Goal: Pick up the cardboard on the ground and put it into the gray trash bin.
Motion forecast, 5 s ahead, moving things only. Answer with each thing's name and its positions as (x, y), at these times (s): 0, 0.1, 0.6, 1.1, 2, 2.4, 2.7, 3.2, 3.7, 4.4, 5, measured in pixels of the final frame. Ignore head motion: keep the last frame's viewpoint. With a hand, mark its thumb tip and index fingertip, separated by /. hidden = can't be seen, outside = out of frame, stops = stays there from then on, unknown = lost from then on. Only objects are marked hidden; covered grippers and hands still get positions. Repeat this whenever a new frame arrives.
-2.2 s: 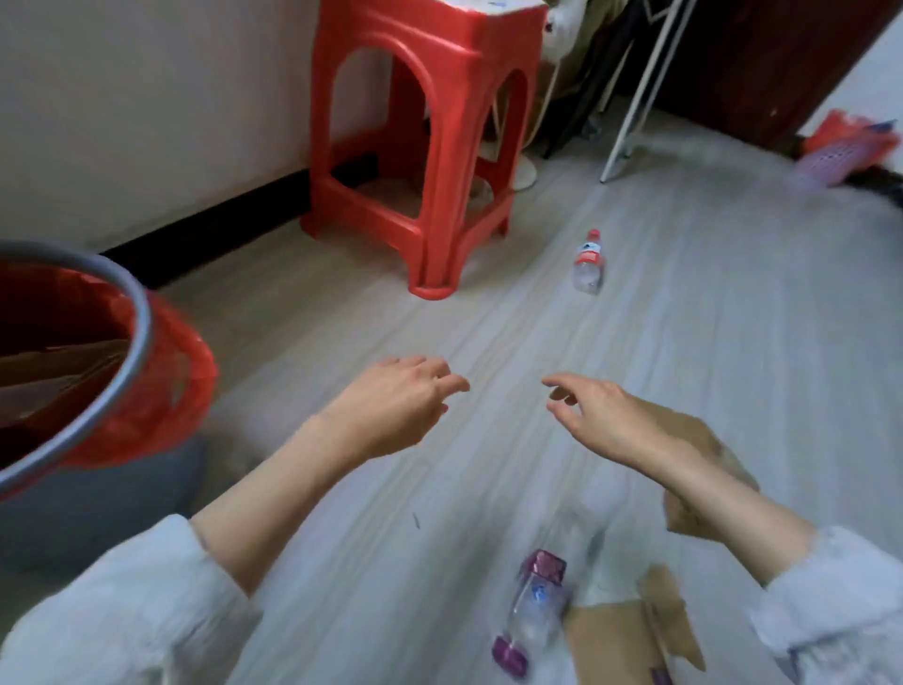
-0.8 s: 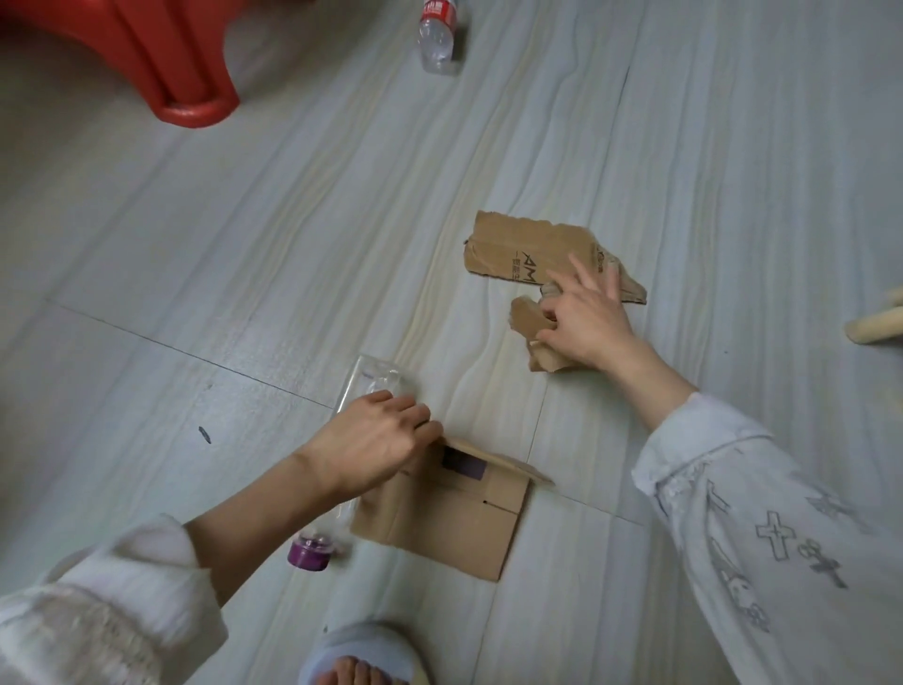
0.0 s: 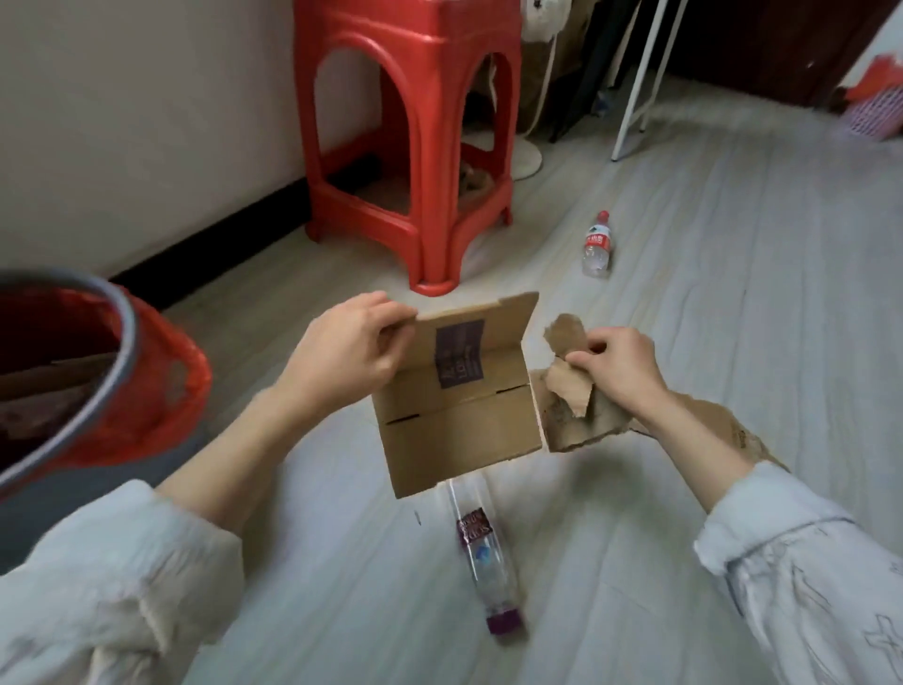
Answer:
folded cardboard with purple label: (457, 395) (387, 351) outside outside outside outside outside outside outside hidden hidden
small cardboard scrap: (567, 364) (506, 324) (97, 127) (81, 188) (24, 268) (35, 296) (27, 293) outside hidden hidden hidden
torn corrugated cardboard piece: (581, 421) (525, 389) (178, 238) (164, 293) (139, 370) (138, 382) (138, 378) (12, 369) hidden hidden hidden
cardboard strip with black lettering: (710, 422) (710, 422) (710, 422) (710, 422) (710, 422) (710, 422) (710, 422) (710, 422) (710, 422) (710, 422) (661, 396)
left hand: (411, 324)/(418, 317) (333, 275)/(343, 269) outside outside outside outside outside outside outside (451, 406)/(469, 383) (503, 420)/(516, 406)
right hand: (568, 352)/(576, 364) (510, 313)/(527, 329) (112, 122)/(127, 141) (104, 179)/(115, 204) (56, 277)/(70, 281) (70, 304)/(73, 312) (68, 303)/(67, 299) outside outside (578, 393)/(579, 377) (580, 423)/(598, 404)

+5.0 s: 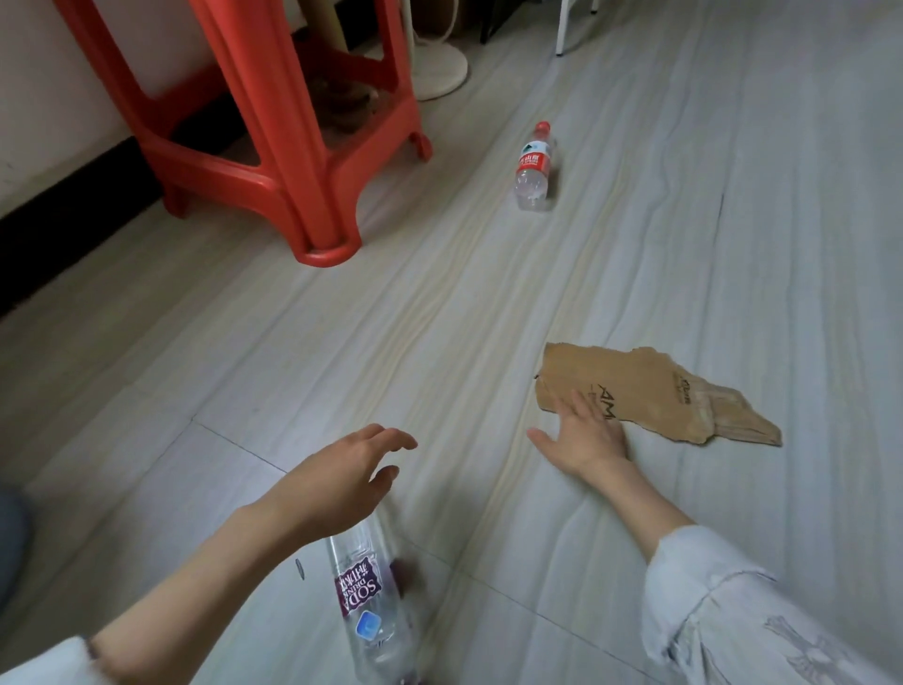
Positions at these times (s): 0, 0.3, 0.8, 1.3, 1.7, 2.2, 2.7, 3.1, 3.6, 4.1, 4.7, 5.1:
cardboard strip with black lettering: (621, 388) (530, 460) (473, 528) (511, 525) (502, 512) (247, 502) outside hidden outside outside outside outside
triangular cardboard piece: (742, 417) (742, 417) (742, 417) (675, 417) (608, 442) (463, 537) outside hidden hidden hidden outside outside
left hand: (400, 455)/(423, 429) (387, 502)/(408, 476) (388, 510)/(412, 475) (465, 569)/(449, 476) (442, 498)/(453, 476) (203, 477)/(222, 445) outside unknown
right hand: (528, 424)/(555, 393) (467, 482)/(470, 466) (463, 491)/(480, 430) (613, 452)/(644, 426) (581, 467)/(601, 441) (492, 557)/(507, 536) (193, 352)/(187, 361) outside outside outside outside outside

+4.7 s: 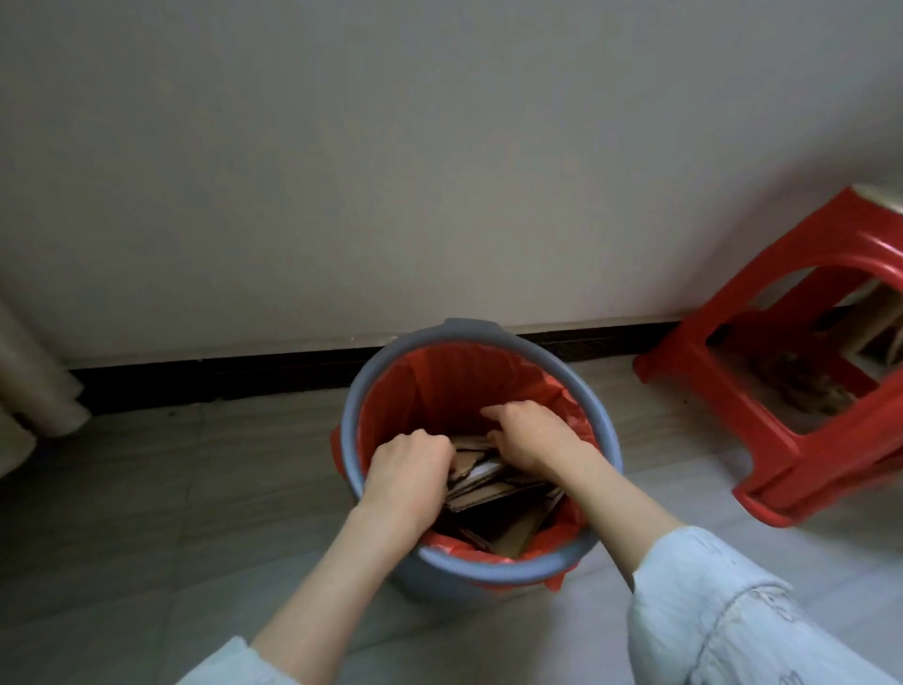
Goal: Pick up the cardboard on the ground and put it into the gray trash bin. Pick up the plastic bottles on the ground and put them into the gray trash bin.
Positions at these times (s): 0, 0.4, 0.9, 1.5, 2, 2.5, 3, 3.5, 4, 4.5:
cardboard strip with black lettering: (466, 446) (484, 443) (495, 460) stops
triangular cardboard piece: (494, 443) (523, 455) (570, 474) (570, 474) hidden hidden hidden hidden hidden hidden
clear plastic bottle with purple cap: outside outside outside outside (595, 468) (581, 462) (541, 456) (532, 454) (585, 421) (585, 421)
gray trash bin with red liner: (480, 459) (480, 459) (436, 424) (496, 451) (503, 463) (526, 463) (534, 452) (520, 449) (492, 466) (492, 466)
left hand: (427, 459)/(448, 451) (461, 462)/(478, 451) (570, 566)/(598, 518) (588, 651)/(636, 597) (581, 669)/(612, 641) (577, 615)/(565, 600) (570, 574)/(563, 562) (559, 565)/(554, 554) outside/(830, 446) unknown
right hand: (491, 425)/(480, 401) (586, 474)/(559, 455) outside outside (587, 474)/(594, 440) (606, 478)/(613, 427) (561, 460)/(552, 422) (536, 470)/(540, 402) outside/(881, 421) unknown

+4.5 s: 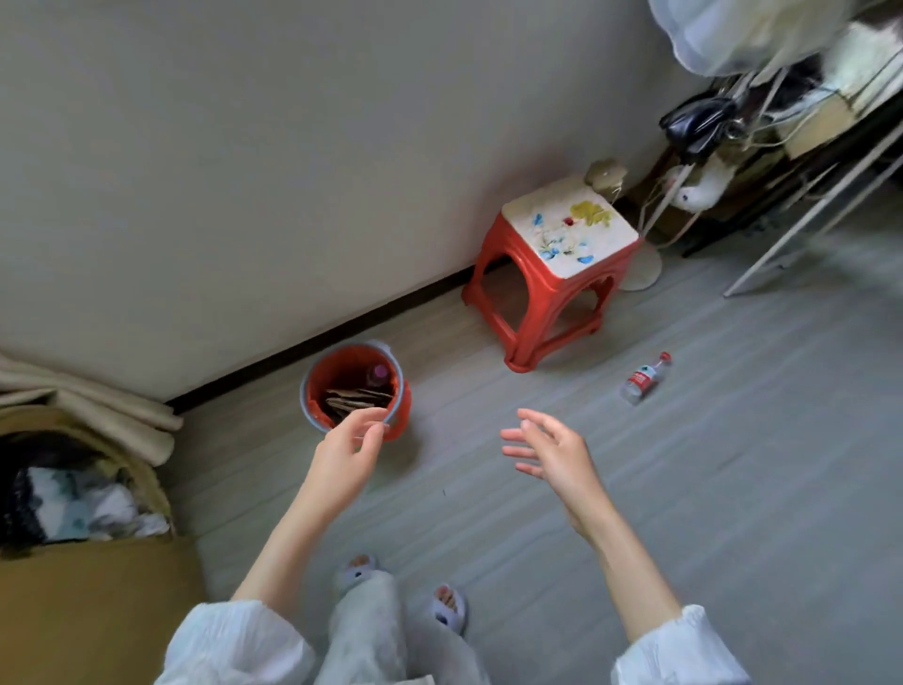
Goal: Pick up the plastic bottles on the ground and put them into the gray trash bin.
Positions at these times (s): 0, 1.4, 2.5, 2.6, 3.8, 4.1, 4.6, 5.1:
clear plastic bottle with red cap: (645, 377) (645, 377) (743, 342) (748, 336) (420, 351) (354, 346) (353, 372) (352, 368)
left hand: (381, 425)/(394, 415) (682, 345)/(678, 345) (704, 341)/(696, 339) (711, 339)/(702, 335) (405, 441)/(399, 437) (374, 422)/(370, 420) (339, 431)/(324, 427) (347, 428)/(332, 423)
right hand: (521, 426)/(512, 416) (733, 342)/(721, 334) (753, 337)/(748, 330) (768, 333)/(762, 325) (430, 345)/(429, 331) (361, 341)/(362, 331) (362, 366)/(357, 360) (393, 358)/(396, 346)

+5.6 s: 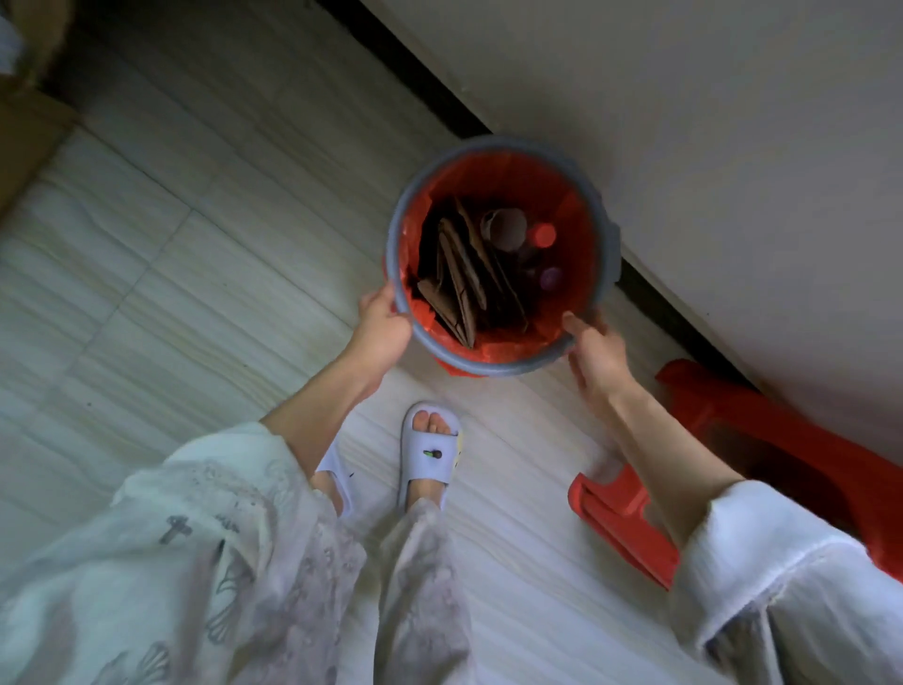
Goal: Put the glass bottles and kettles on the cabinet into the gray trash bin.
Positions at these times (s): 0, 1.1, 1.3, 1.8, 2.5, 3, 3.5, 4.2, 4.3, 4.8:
gray trash bin with red liner: (501, 256) (520, 241) stops
green glass bottle: hidden hidden hidden hidden hidden hidden hidden hidden (897, 395) (623, 260)

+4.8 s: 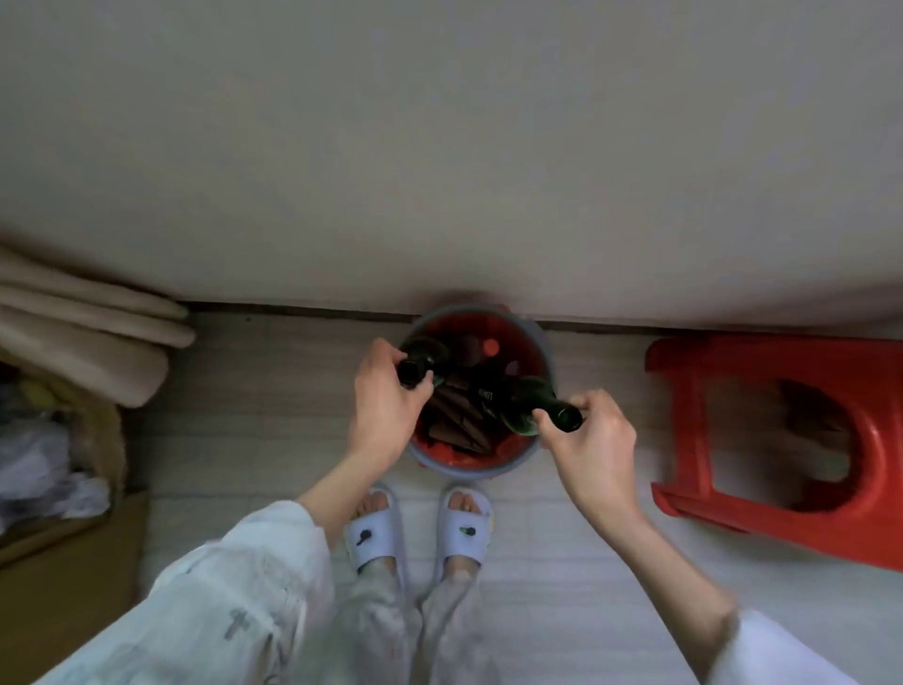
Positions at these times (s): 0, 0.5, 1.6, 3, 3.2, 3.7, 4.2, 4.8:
green glass bottle: (425, 362) (446, 361) (431, 384) (432, 405) (432, 405) (432, 405) hidden hidden
green glass bottle: (522, 404) (527, 411) (502, 426) (465, 420) (473, 441) (473, 441) hidden hidden
left hand: (426, 373)/(406, 365) (448, 375)/(432, 358) (415, 440)/(419, 402) (413, 463)/(404, 417) (403, 478)/(389, 437) outside unknown
right hand: (538, 410)/(562, 411) (533, 421)/(552, 418) (507, 454)/(509, 436) (446, 487)/(441, 457) (455, 487)/(454, 454) outside/(281, 638) unknown

